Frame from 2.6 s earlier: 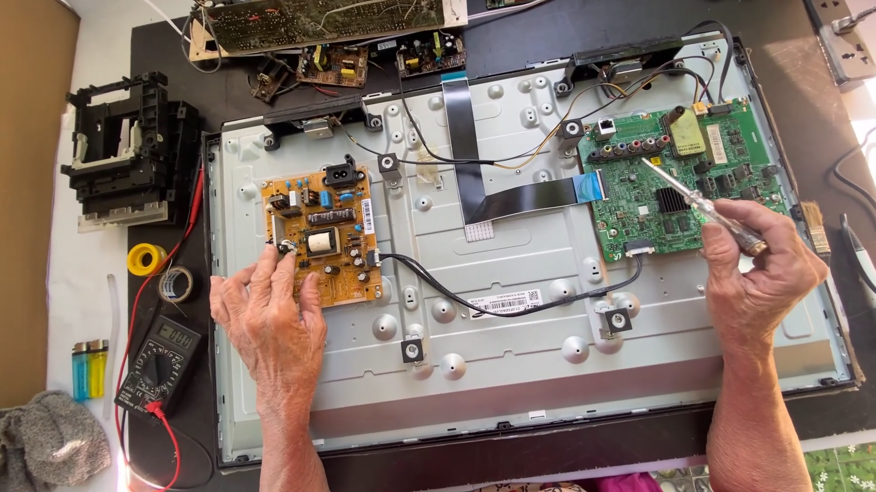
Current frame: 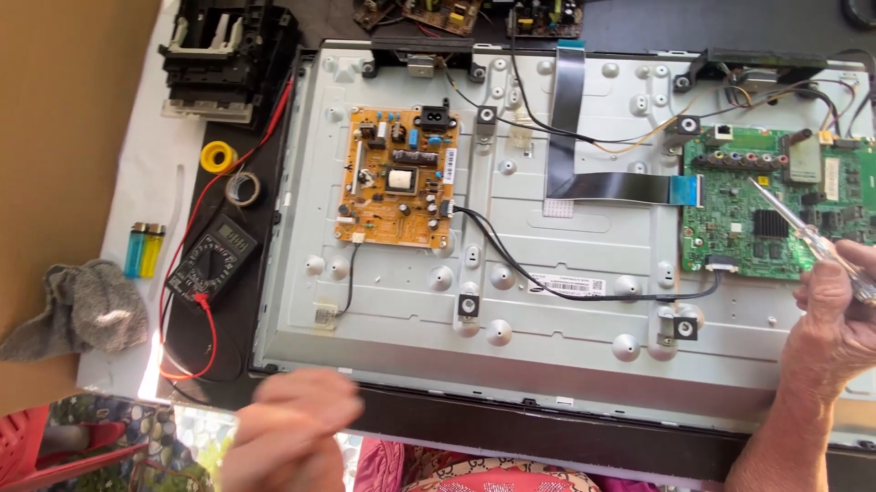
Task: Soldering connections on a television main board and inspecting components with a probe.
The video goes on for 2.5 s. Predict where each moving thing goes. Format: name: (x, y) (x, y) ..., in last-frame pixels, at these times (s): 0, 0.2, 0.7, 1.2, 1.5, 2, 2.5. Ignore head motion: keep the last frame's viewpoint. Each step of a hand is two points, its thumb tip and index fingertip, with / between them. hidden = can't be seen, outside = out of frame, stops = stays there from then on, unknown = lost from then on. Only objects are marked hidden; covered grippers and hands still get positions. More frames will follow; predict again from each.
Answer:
clear-handled tester screwdriver: (813, 239) (817, 248) (819, 250) (820, 248) (818, 250) (823, 264) (617, 336)
left hand: (309, 466)/(301, 431) (455, 351)/(452, 311) (499, 317)/(489, 266) (488, 330)/(477, 290) (479, 323)/(476, 296) stops
right hand: (835, 263)/(839, 251) (834, 262)/(849, 254) (832, 264)/(845, 258) (837, 265)/(850, 257) (837, 265)/(848, 258) (853, 284)/(862, 274) (628, 355)/(618, 329)

